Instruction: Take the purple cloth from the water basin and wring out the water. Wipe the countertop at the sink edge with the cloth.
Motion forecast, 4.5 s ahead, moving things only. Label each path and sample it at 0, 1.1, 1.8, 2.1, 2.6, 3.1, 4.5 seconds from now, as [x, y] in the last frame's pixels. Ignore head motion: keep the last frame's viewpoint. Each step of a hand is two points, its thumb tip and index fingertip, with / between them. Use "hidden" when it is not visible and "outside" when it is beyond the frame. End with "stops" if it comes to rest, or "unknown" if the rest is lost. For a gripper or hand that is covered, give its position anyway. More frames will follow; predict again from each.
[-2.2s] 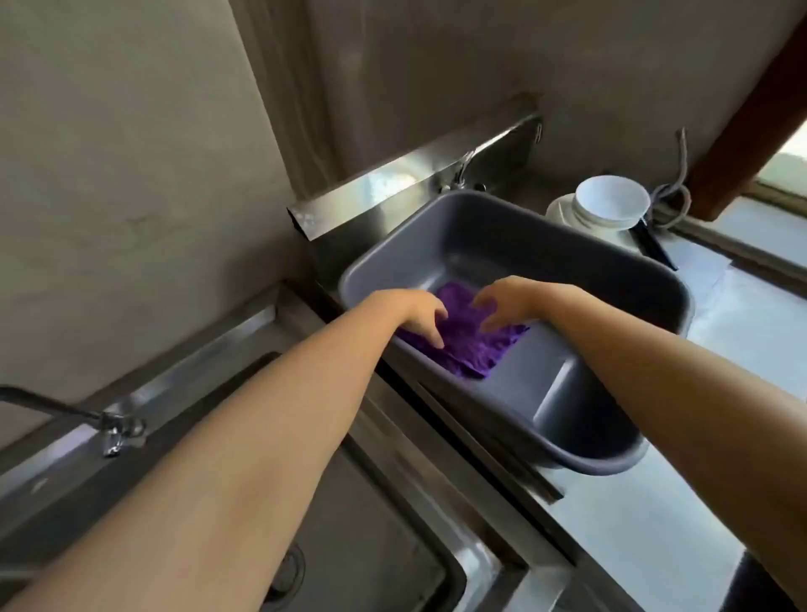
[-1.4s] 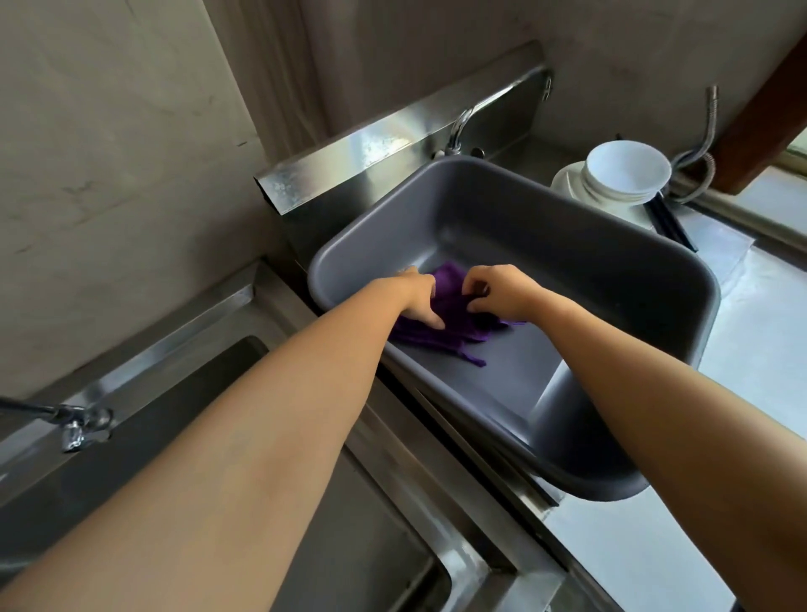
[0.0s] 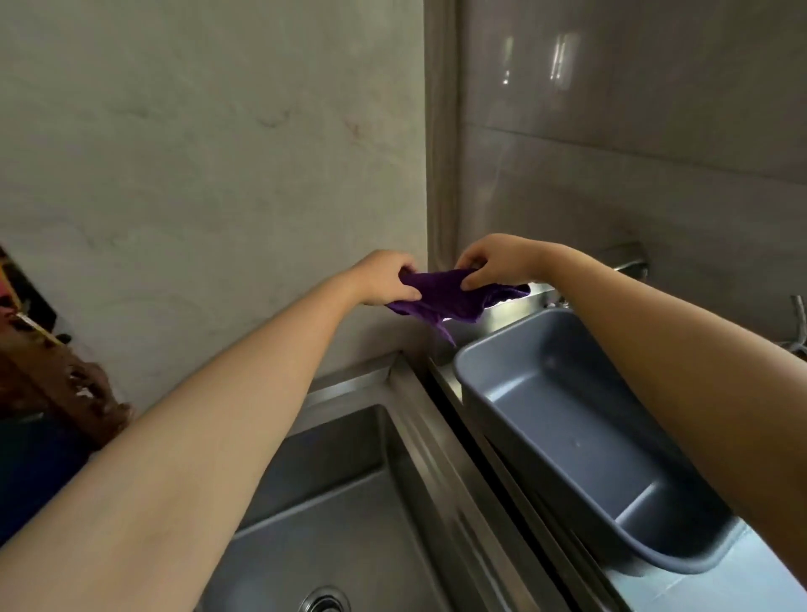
purple cloth: [448, 294] [8, 523] [86, 576] [77, 588] [100, 528] [111, 505] [117, 504]
left hand: [420, 296]/[418, 282] outside [51, 603]/[67, 590] [60, 606]/[59, 582] [82, 606]/[66, 598] [94, 561]/[80, 562] [107, 533]/[82, 525]
right hand: [463, 285]/[457, 283] [21, 501]/[33, 490] [103, 532]/[109, 517] [58, 610]/[90, 552] [109, 525]/[111, 493] [121, 494]/[119, 471] [121, 499]/[115, 482]

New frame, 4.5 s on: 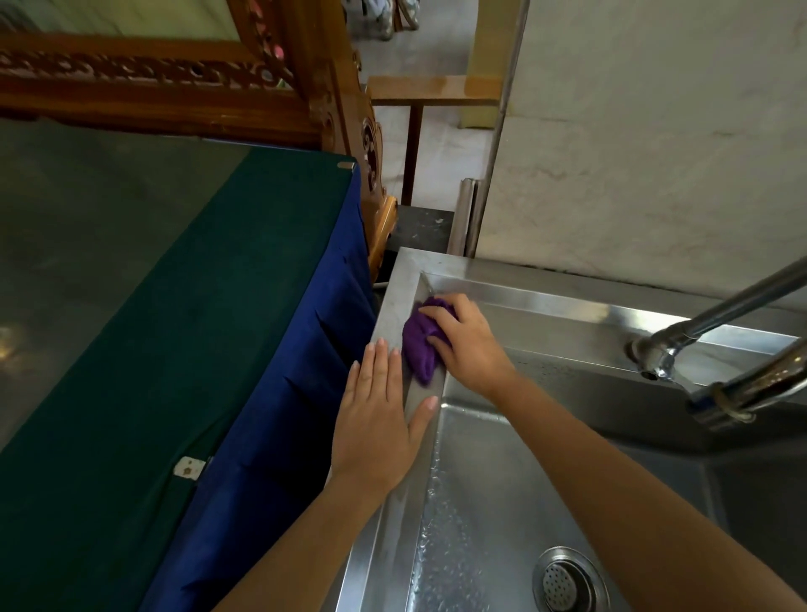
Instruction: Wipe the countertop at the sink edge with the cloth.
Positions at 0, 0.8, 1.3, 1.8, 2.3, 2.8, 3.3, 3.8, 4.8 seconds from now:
purple cloth: [425, 338] [399, 313] [375, 399] [332, 555] outside outside outside outside outside
left hand: [432, 389]/[392, 347] [411, 418]/[371, 385] [377, 596]/[335, 526] outside outside outside outside outside outside
right hand: [430, 334]/[425, 305] [394, 319]/[406, 284] [368, 407]/[395, 360] [322, 578]/[357, 505] outside outside outside outside outside

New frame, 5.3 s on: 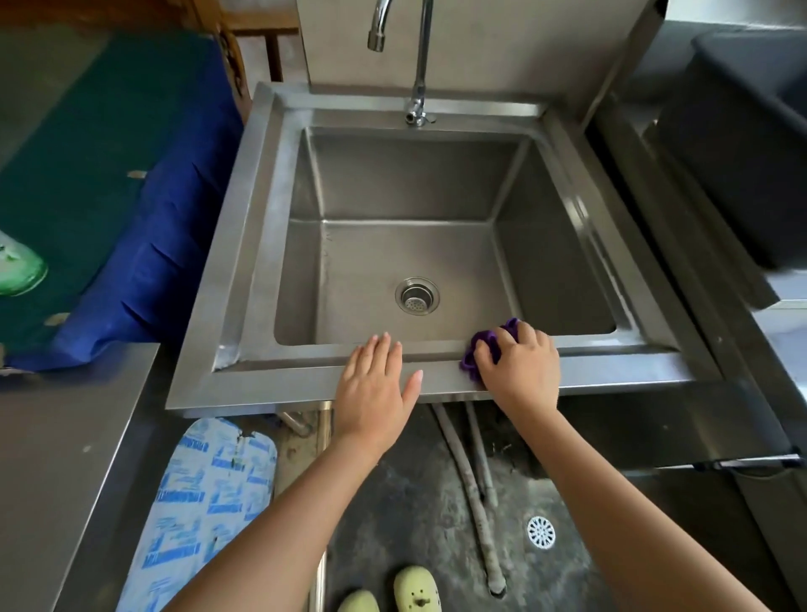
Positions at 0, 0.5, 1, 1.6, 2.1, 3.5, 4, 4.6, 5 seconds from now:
purple cloth: [487, 350] [479, 355] [618, 348] [630, 325] [658, 319] [618, 235] [601, 203] [587, 182] [575, 170]
left hand: [417, 371]/[392, 354] [432, 364]/[408, 332] [545, 359]/[517, 325] [597, 352]/[573, 315] [641, 327]/[647, 295] [601, 237]/[609, 218] [581, 209]/[587, 190] [569, 200]/[588, 169] [561, 188]/[573, 167]
right hand: [484, 340]/[495, 338] [474, 357]/[485, 348] [620, 343]/[626, 334] [629, 319]/[630, 296] [657, 332]/[678, 289] [609, 251]/[643, 218] [589, 220]/[622, 188] [583, 214]/[610, 202] [575, 192]/[600, 173]

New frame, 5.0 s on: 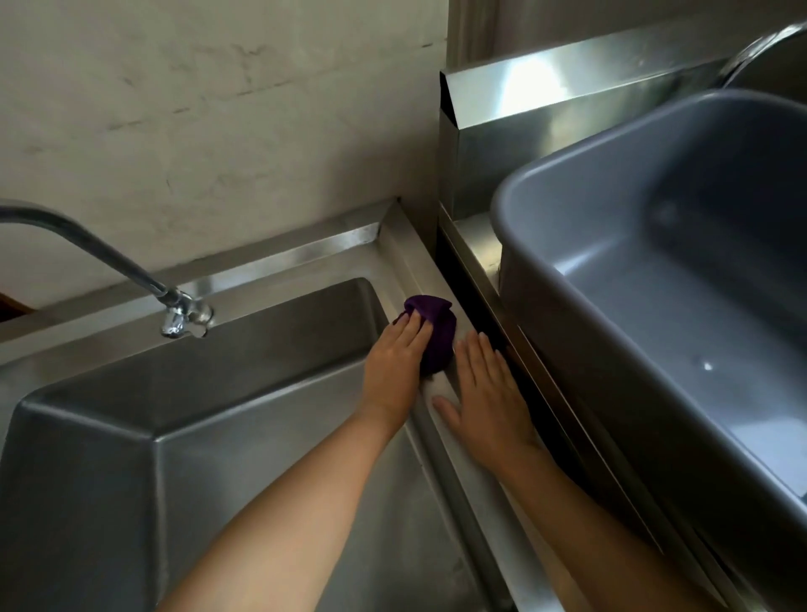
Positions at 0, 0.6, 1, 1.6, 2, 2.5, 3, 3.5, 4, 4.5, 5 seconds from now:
purple cloth: [431, 329] [402, 273] [394, 257] [367, 264] [299, 286] [311, 279] [283, 283] [369, 300] [358, 248] [349, 258] [384, 284]
left hand: [421, 360]/[427, 327] [389, 304]/[396, 275] [387, 275]/[391, 247] [358, 274]/[368, 261] [302, 294]/[306, 281] [247, 316]/[244, 284] [284, 325]/[231, 289] [307, 304]/[282, 280] [310, 316]/[286, 280] stops
right hand: [434, 387]/[463, 336] [401, 333]/[435, 283] [396, 307]/[423, 258] [395, 306]/[421, 260] [291, 300]/[310, 246] [302, 287]/[315, 243] [288, 300]/[283, 280] [370, 305]/[378, 291] [360, 269]/[369, 244] [352, 260]/[361, 243] [382, 300]/[394, 277]

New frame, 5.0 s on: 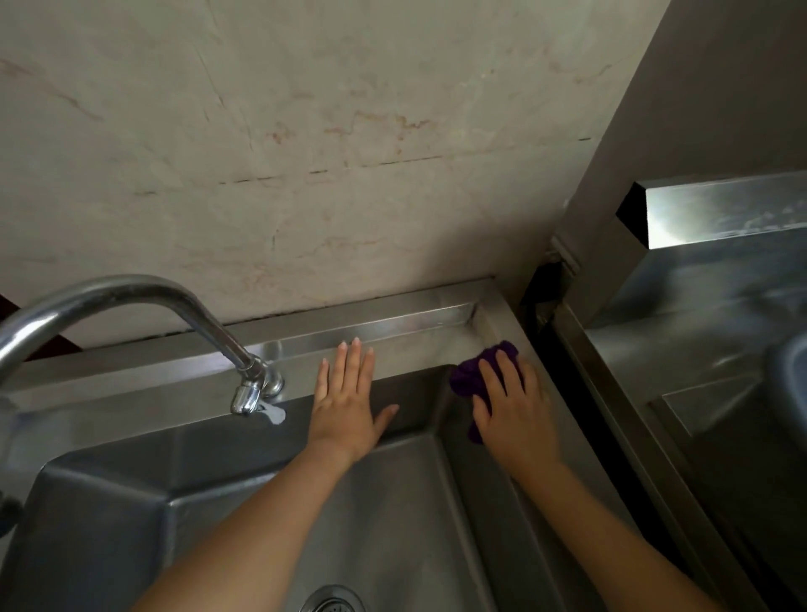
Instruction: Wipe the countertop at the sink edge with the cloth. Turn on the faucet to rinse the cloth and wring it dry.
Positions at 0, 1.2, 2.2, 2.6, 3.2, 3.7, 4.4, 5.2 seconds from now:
purple cloth: [482, 379] [381, 356] [521, 590] outside [207, 611] [217, 571] [197, 554] [227, 546]
small chrome faucet handle: [271, 413] [271, 413] [271, 413] [271, 413] [271, 413] [260, 408] [259, 401] [258, 411]
left hand: [394, 402]/[360, 356] [371, 411]/[336, 350] [510, 561]/[514, 555] [374, 576]/[382, 569] [195, 583]/[206, 563] [182, 565]/[191, 539] [170, 542]/[177, 522] [199, 526]/[215, 511]
right hand: [480, 399]/[491, 370] [385, 365]/[382, 337] [542, 591]/[533, 508] outside/[428, 584] [262, 422]/[277, 444] [253, 403]/[270, 431] [245, 395]/[256, 407] [254, 509]/[258, 491]

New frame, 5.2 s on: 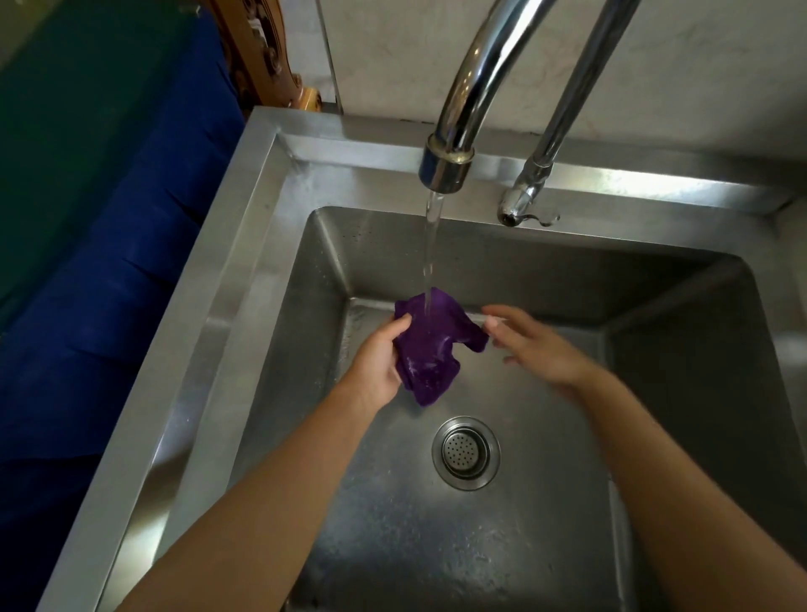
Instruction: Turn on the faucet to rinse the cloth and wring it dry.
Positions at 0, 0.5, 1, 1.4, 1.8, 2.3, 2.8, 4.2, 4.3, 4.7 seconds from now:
purple cloth: [432, 343] [430, 358] [420, 362] [418, 355] [413, 357] [416, 367] [414, 347] [415, 345] [419, 345] [409, 357]
left hand: [414, 317]/[425, 311] [394, 330]/[400, 330] [402, 332]/[422, 338] [404, 320]/[413, 323] [410, 332]/[416, 341] [406, 346]/[421, 354] [396, 334]/[405, 334] [399, 316]/[404, 321] [401, 316]/[406, 326] [402, 328]/[420, 336]
right hand: [486, 317]/[478, 307] [446, 327]/[439, 318] [427, 330]/[419, 347] [424, 326]/[417, 335] [429, 330]/[416, 325] [411, 325]/[417, 344] [425, 331]/[415, 313] [406, 337]/[417, 321] [412, 336]/[425, 332] [394, 316]/[410, 327]

